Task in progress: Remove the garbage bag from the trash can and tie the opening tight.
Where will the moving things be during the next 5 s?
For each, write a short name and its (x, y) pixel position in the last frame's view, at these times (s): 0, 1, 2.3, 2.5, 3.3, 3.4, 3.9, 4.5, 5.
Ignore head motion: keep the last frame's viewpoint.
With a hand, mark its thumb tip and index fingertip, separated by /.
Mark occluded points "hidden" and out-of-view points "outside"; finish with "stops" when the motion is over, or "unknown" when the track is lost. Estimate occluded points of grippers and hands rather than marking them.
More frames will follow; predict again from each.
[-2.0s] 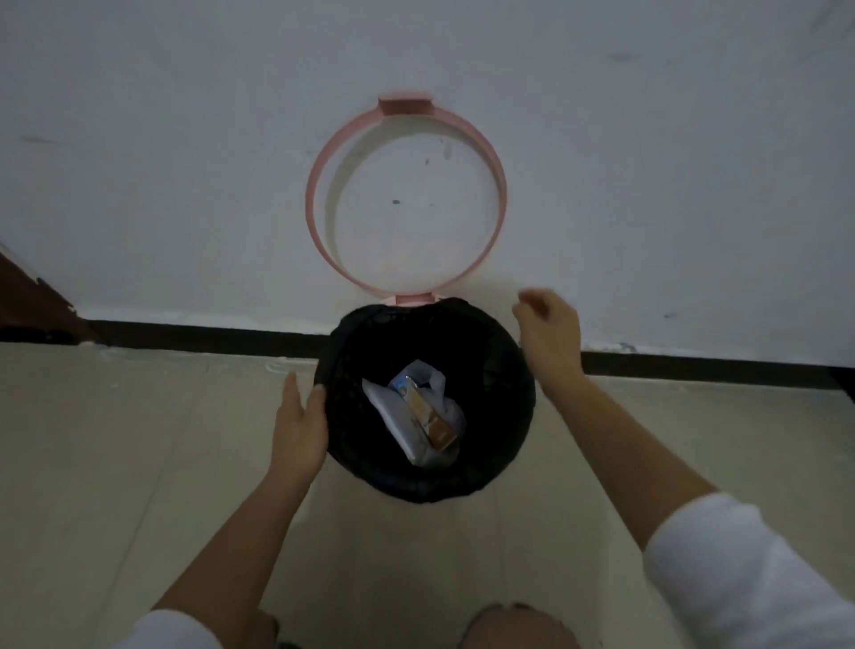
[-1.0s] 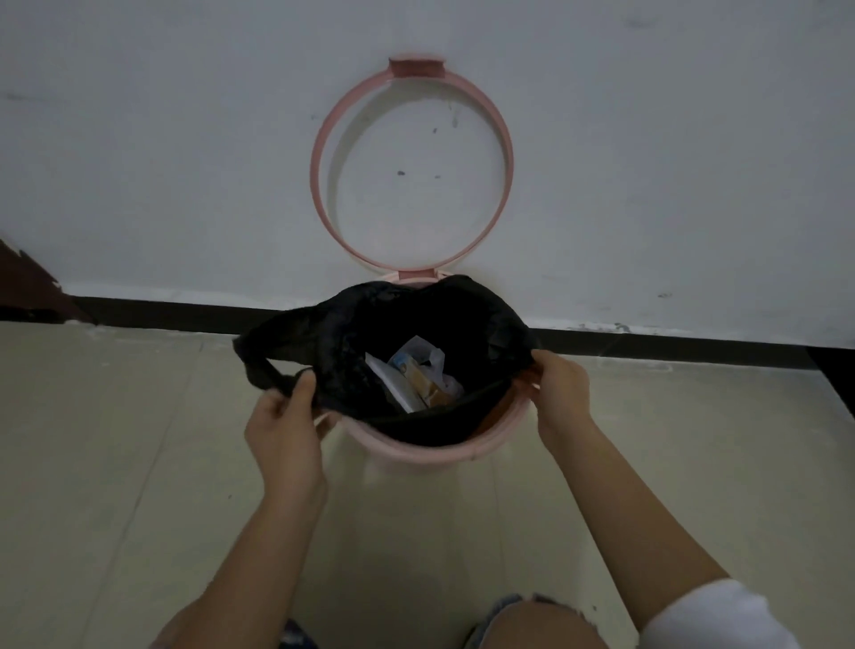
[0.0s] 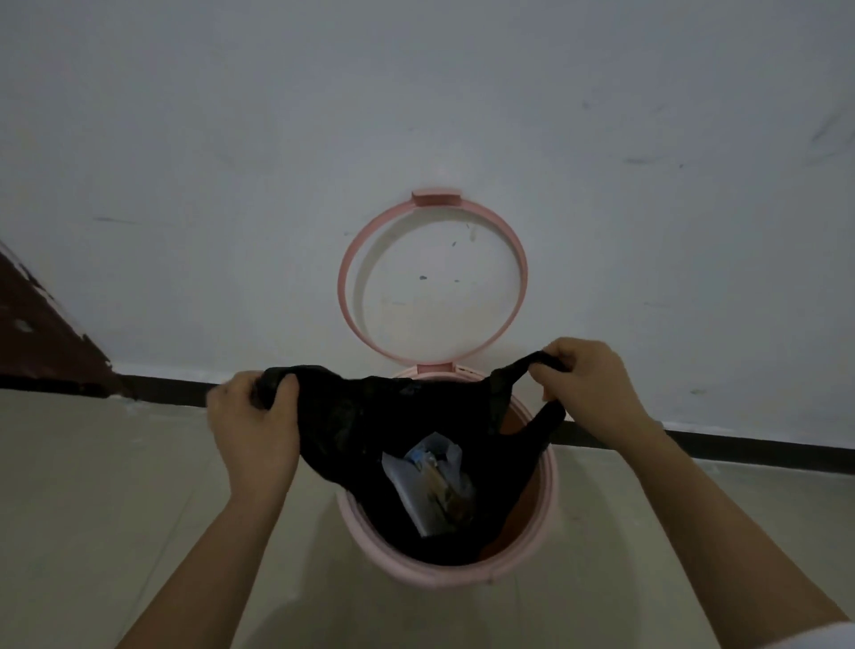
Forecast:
black garbage bag with trash: (421, 455) (458, 510) (437, 491) (436, 479) (437, 498) (438, 497) (436, 500) hidden hidden
left hand: (293, 374)/(292, 385) (478, 397)/(492, 417) (368, 437)/(358, 467) (362, 422)/(354, 449) (417, 390)/(419, 408) (438, 380)/(441, 396) (404, 393)/(409, 386) unknown
right hand: (536, 362)/(539, 377) (489, 411)/(477, 402) (527, 405)/(521, 421) (555, 387)/(548, 400) (498, 377)/(489, 384) (477, 380)/(467, 386) (454, 401)/(448, 398) unknown

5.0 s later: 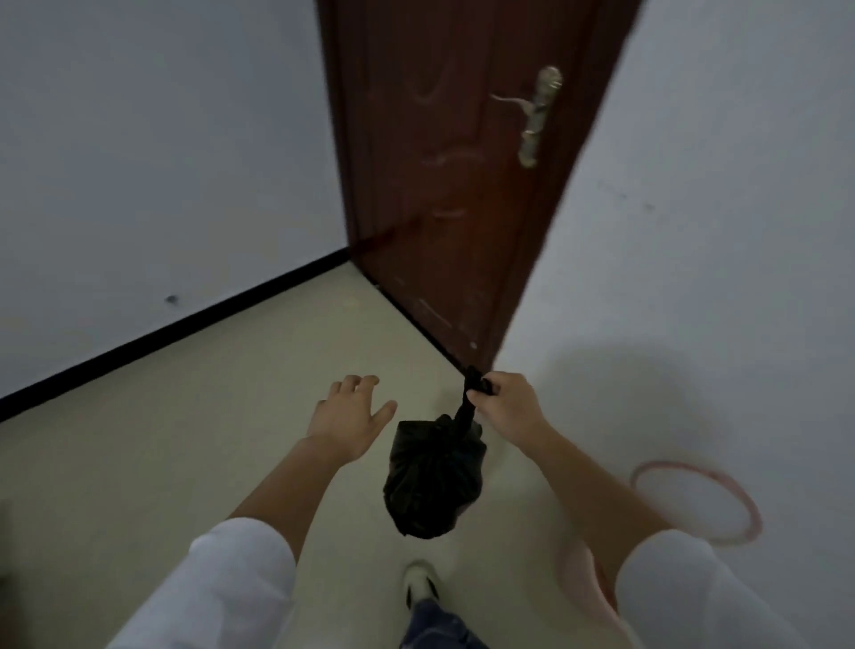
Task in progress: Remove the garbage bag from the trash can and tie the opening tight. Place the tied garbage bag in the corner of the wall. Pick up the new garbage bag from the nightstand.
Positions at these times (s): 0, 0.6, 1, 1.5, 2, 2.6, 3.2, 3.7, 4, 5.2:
black garbage bag with trash: (434, 475) (187, 353) (73, 312) (39, 284) (111, 314) (115, 320) (127, 329) (127, 329) (127, 329) hidden
left hand: (393, 398)/(376, 373) (79, 303)/(67, 305) outside outside (17, 226)/(26, 203) unknown
right hand: (471, 394)/(484, 405) (156, 283)/(153, 279) (46, 243)/(42, 246) (18, 234)/(7, 227) (93, 283)/(94, 287) (104, 293)/(100, 291) (81, 285)/(100, 288) (4, 273)/(40, 277) outside/(37, 336) unknown

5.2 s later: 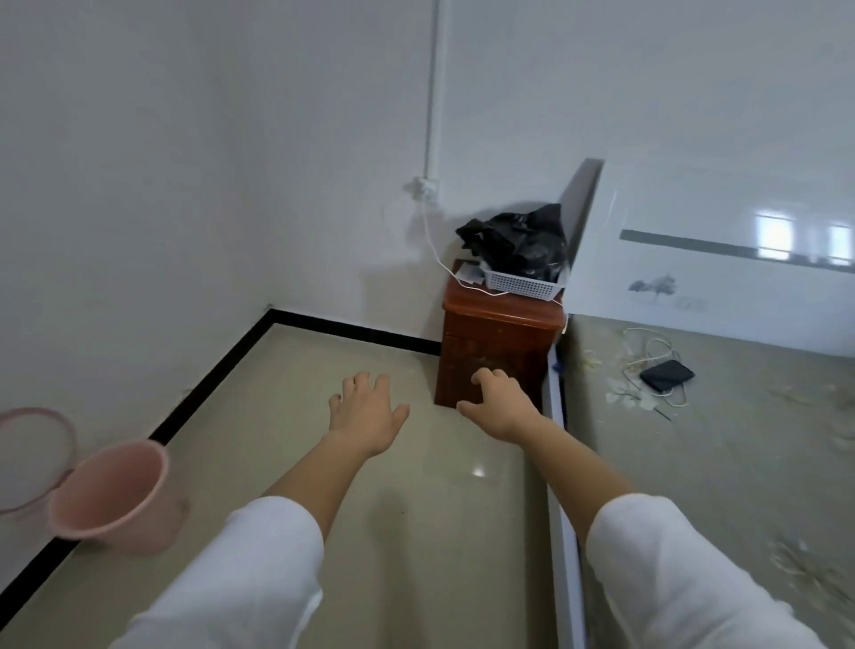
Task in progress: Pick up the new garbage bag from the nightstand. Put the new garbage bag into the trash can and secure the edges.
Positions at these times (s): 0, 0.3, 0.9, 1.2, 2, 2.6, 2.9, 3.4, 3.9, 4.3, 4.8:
empty black garbage bag: (517, 242) (517, 242) (517, 242) (517, 242) (510, 218) (430, 242) (356, 272) (209, 331) (84, 397) (93, 463) (124, 504)
left hand: (405, 399)/(384, 374) (460, 319)/(444, 301) (509, 245)/(495, 237) (511, 245)/(501, 228) (494, 196)/(495, 202) (396, 210)/(397, 214) (314, 240)/(315, 251) (158, 293)/(163, 304) (32, 399)/(48, 405) (49, 490)/(70, 489) (86, 499)/(88, 508)
right hand: (460, 403)/(474, 379) (492, 323)/(504, 308) (535, 242)/(541, 236) (534, 244)/(538, 230) (521, 190)/(519, 187) (429, 210)/(413, 197) (340, 244)/(344, 250) (202, 316)/(197, 315) (82, 367)/(88, 373) (77, 441)/(74, 450) (116, 494)/(120, 499)

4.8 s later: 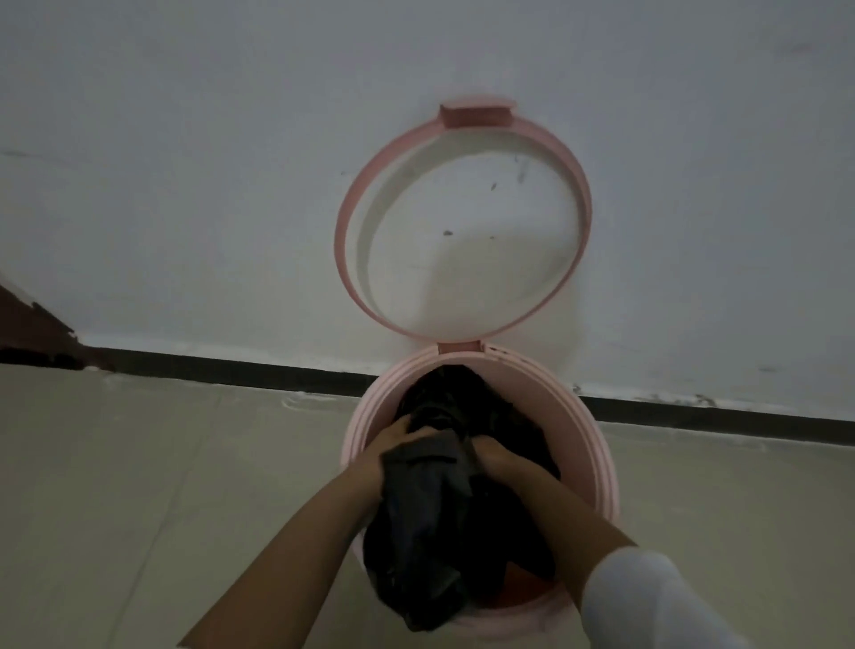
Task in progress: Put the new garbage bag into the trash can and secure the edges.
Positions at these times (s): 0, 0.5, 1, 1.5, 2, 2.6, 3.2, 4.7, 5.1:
empty black garbage bag: (448, 495) (449, 488) (435, 515) (438, 466) (439, 447) (460, 497) (464, 511) (492, 491) (490, 504)
left hand: (428, 435)/(419, 436) (372, 429)/(390, 412) (400, 452)/(412, 437) (390, 386)/(404, 360) (277, 312)/(312, 306) outside (338, 469)/(357, 495) (383, 414)/(378, 394) (380, 412)/(380, 396)
right hand: (465, 444)/(461, 448) (549, 417)/(548, 404) (486, 451)/(472, 442) (559, 358)/(543, 356) (665, 317)/(641, 302) (606, 562)/(638, 586) (615, 473)/(591, 475) (621, 459)/(596, 486) (606, 518)/(585, 537)

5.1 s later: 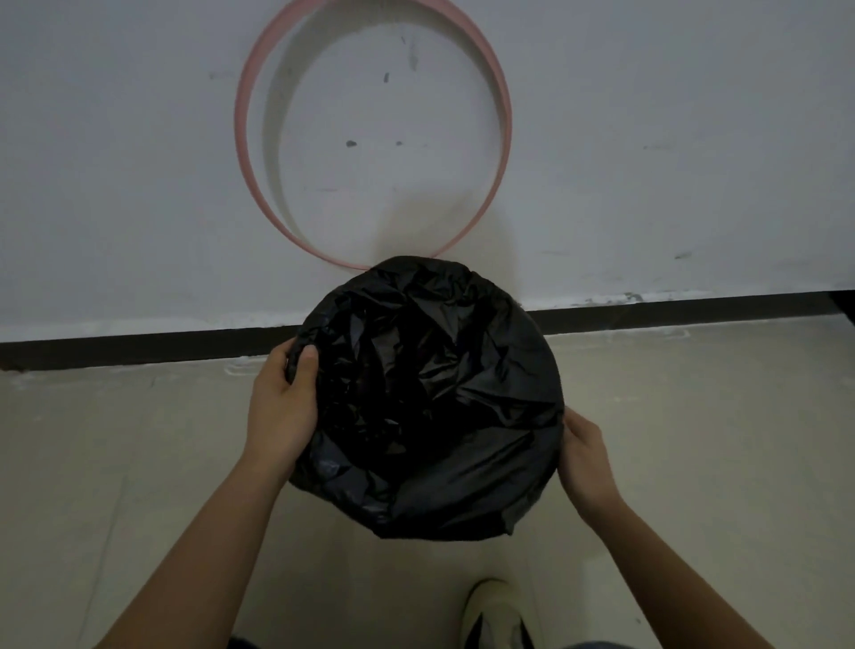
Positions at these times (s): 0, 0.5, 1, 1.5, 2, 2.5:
empty black garbage bag: (425, 399) (407, 405) (389, 407) stops
pink hinged trash can ring: (374, 123) (374, 123) (385, 130) (412, 365) (414, 392) (407, 366)
pink plastic trash can: (425, 401) (409, 408) (398, 416) stops
left hand: (312, 344)/(312, 331) (306, 327)/(310, 320) (274, 345)/(303, 360) (286, 354)/(295, 382) (283, 349)/(299, 372) (310, 355)/(314, 345)
right hand: (546, 404)/(530, 427) (496, 338)/(542, 286) (468, 67)/(495, 37) (511, 454)/(495, 440) (456, 499)/(451, 469) (458, 455)/(458, 442)

